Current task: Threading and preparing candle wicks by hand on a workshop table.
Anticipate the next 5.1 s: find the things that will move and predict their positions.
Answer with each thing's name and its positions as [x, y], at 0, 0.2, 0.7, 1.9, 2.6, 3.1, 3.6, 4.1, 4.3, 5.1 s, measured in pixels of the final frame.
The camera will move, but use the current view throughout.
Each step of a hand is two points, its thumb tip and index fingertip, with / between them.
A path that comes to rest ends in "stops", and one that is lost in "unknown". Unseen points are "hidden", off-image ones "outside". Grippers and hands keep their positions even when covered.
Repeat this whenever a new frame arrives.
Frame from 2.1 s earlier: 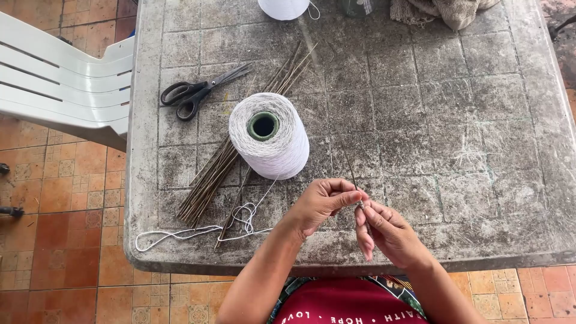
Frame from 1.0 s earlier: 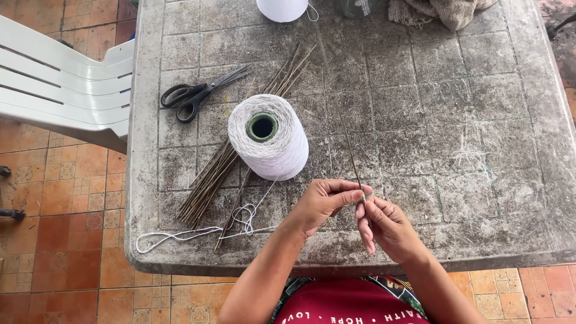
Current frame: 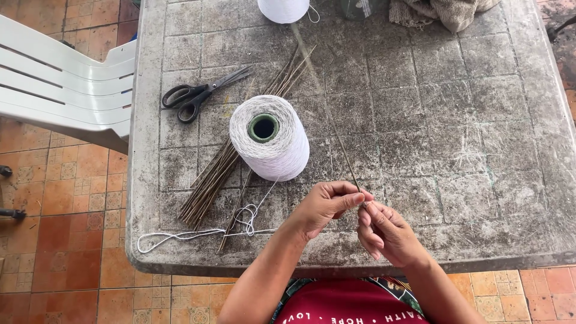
long thin wooden stick: [339, 142] [329, 142] [329, 141] hidden hidden [200, 167] [199, 195] [206, 181] [220, 183] [297, 145]
loose length of white string: [247, 221] [247, 221] [249, 221] [241, 227] [234, 234] [218, 243] [231, 241] [232, 240] [238, 237] [258, 251]
bundle of thin brown sticks: [230, 155] [230, 155] [230, 155] [230, 155] [230, 155] [230, 155] [230, 155] [232, 148] [232, 150] [215, 148]
left hand: [363, 198]/[368, 198] [363, 198]/[350, 200] [366, 202]/[353, 202] [137, 228]/[157, 239] [216, 220]/[219, 213] [213, 242]/[214, 243] [234, 203]/[223, 200] [237, 200]/[226, 182] [218, 201]/[223, 175] [248, 223]/[238, 216]
right hand: [371, 208]/[367, 224] [370, 210]/[366, 227] [371, 210]/[368, 229] [538, 175]/[542, 199] [392, 195]/[386, 210] [252, 228]/[255, 249] [243, 233]/[244, 253] [249, 225]/[244, 240] [256, 227]/[246, 225] [314, 206]/[309, 229]

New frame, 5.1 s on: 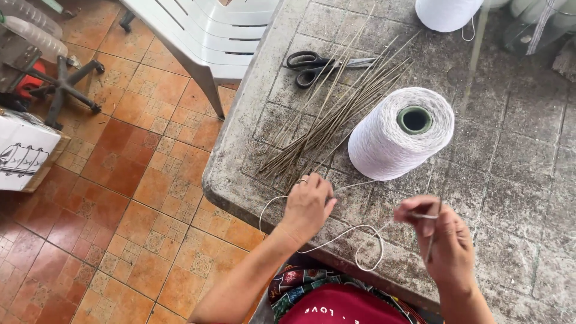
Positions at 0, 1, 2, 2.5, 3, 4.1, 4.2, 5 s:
long thin wooden stick: [454, 148] outside outside [558, 155] [500, 146] [469, 136] [478, 143] [482, 142]
loose length of white string: [347, 230] [469, 269] [443, 227] [448, 205] [380, 181] stops
left hand: [337, 201]/[329, 190] [478, 147]/[520, 63] [529, 311]/[563, 244] [467, 222]/[486, 204] [501, 244]/[513, 232] [485, 228]/[485, 224] [483, 229]/[484, 223] [489, 235]/[493, 230]
right hand: [442, 214]/[424, 234] [550, 264]/[531, 285] outside outside/[558, 287] [507, 242]/[482, 255] [487, 240]/[480, 244] [491, 240]/[474, 245] [481, 240]/[473, 249]

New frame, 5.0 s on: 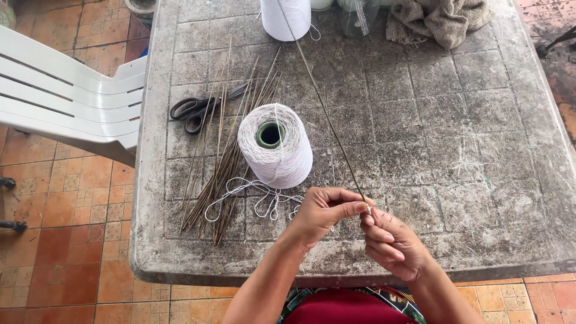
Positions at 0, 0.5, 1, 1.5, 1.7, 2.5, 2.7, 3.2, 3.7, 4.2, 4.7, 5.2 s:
long thin wooden stick: [333, 131] [341, 131] [329, 146] [318, 134] [334, 148] [312, 135] [311, 137] [332, 147] [336, 133] stops
left hand: [365, 208]/[369, 202] [369, 204]/[372, 202] [365, 203]/[361, 206] [364, 203]/[368, 202] [369, 210]/[353, 208] [367, 204]/[369, 208] [366, 202]/[364, 211] [368, 202]/[367, 206] [366, 202]/[375, 198] stops
right hand: [373, 210]/[370, 222] [375, 211]/[368, 223] [375, 212]/[374, 228] [376, 215]/[374, 233] [368, 215]/[360, 230] [370, 209]/[370, 188] [372, 208]/[372, 194] [375, 210]/[371, 209] [373, 210]/[362, 198] [372, 211]/[359, 217] [371, 208]/[359, 216] [370, 210]/[371, 215]

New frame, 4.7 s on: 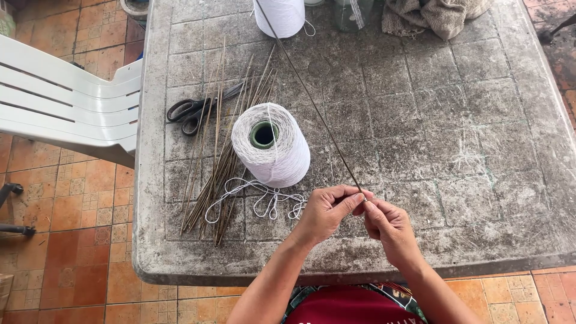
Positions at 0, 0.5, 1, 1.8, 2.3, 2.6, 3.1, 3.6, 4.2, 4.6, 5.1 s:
long thin wooden stick: [328, 131] [331, 131] [325, 131] [336, 130] [336, 143] [343, 135] [349, 131] [334, 130] [341, 128] [331, 143] [327, 145]
right hand: [368, 205]/[356, 213] [367, 206]/[369, 212] [366, 208]/[370, 211] [371, 206]/[363, 216] [371, 207]/[364, 221] [359, 217]/[366, 208] [358, 215]/[359, 213] [358, 216]/[364, 211] [363, 213]/[362, 222] [372, 215]/[364, 231] [374, 219]/[370, 236]

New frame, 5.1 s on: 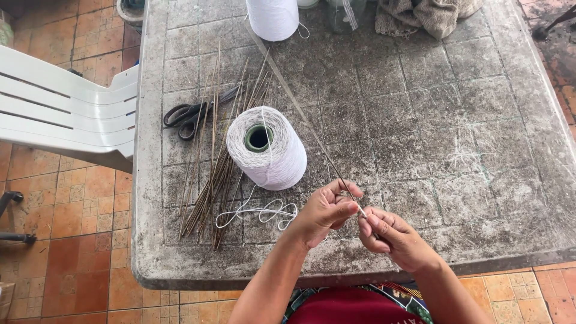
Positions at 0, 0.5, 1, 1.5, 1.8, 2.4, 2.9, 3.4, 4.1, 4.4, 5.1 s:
long thin wooden stick: [321, 146] [324, 147] [359, 148] [377, 132] [373, 132] [373, 136] [336, 148] [319, 135] [335, 140] [333, 130] [337, 142]
left hand: [357, 206]/[359, 197] [356, 205]/[358, 203] [365, 206]/[357, 201] [363, 205]/[366, 199] [363, 209]/[366, 200] [360, 208]/[361, 202] [356, 197]/[350, 185] [364, 204]/[369, 197] [364, 204]/[367, 197] [360, 203]/[363, 197] [358, 201]/[363, 194]
right hand: [370, 219]/[366, 235] [370, 221]/[366, 236] [373, 206]/[369, 212] [373, 206]/[371, 209] [369, 207]/[372, 212] [368, 208]/[370, 214] [376, 202]/[370, 202] [367, 210]/[372, 209] [364, 213]/[368, 214] [364, 213]/[360, 213] [369, 207]/[356, 219]

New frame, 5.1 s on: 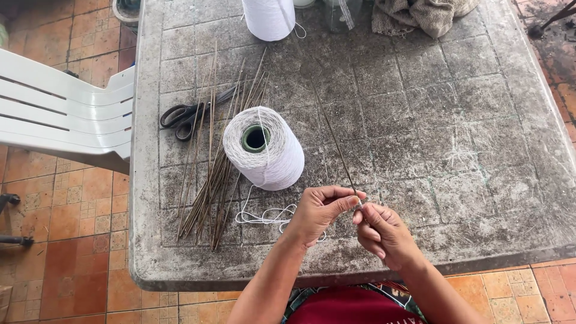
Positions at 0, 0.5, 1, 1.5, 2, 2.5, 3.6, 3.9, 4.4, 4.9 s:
long thin wooden stick: [336, 142] [333, 132] [332, 147] [329, 151] [327, 153] [324, 155] [322, 151] [319, 145] [329, 134] [310, 143]
loose length of white string: [270, 218] [275, 216] [278, 218] [282, 218] [284, 218] stops
left hand: [357, 201]/[362, 195] [361, 203]/[362, 201] [360, 203]/[354, 206] [363, 209]/[353, 209] [363, 211]/[348, 208] [362, 207]/[347, 207] [349, 200]/[361, 175] [358, 201]/[364, 192] [359, 200]/[360, 195] [362, 208]/[356, 206]
right hand: [368, 207]/[355, 220] [370, 211]/[362, 226] [369, 216]/[367, 236] [367, 216]/[361, 232] [368, 217]/[366, 236] [369, 217]/[367, 236] [367, 215]/[360, 191] [366, 213]/[369, 193] [364, 209]/[355, 218] [363, 213]/[354, 226]

